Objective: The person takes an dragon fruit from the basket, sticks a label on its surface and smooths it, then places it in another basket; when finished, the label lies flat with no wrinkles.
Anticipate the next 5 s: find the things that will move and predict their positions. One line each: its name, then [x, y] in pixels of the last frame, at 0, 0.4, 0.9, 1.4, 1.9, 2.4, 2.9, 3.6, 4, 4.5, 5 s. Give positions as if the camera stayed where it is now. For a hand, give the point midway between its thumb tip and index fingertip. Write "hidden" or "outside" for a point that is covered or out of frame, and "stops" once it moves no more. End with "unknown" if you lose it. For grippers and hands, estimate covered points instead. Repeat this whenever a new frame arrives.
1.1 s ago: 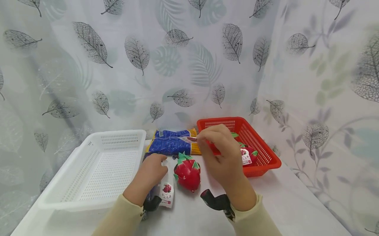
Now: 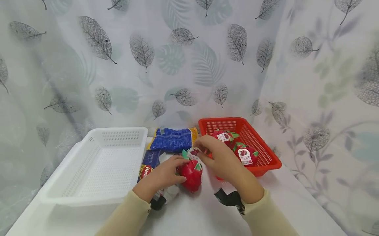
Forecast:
white fruit label sticker: [194, 155] [191, 174] stops
right hand: [196, 153] [191, 169] [189, 171] [187, 173] [188, 172] [189, 169] [190, 167] [191, 166] [191, 166] [191, 167] [192, 163]

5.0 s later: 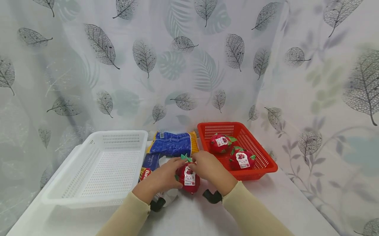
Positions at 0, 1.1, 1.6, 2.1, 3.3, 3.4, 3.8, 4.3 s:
red dragon fruit with green tips: [189, 178] [184, 175] [186, 173] [211, 158] [218, 152] [218, 152] [219, 154] [220, 156]
white fruit label sticker: [189, 176] hidden [189, 178] [217, 166] [221, 156] [221, 156] [221, 159] [223, 163]
left hand: [186, 173] [172, 156] [173, 154] [187, 153] [217, 164] stops
right hand: [192, 166] [179, 178] [181, 179] [206, 162] [215, 154] [216, 156] [216, 161] [218, 161]

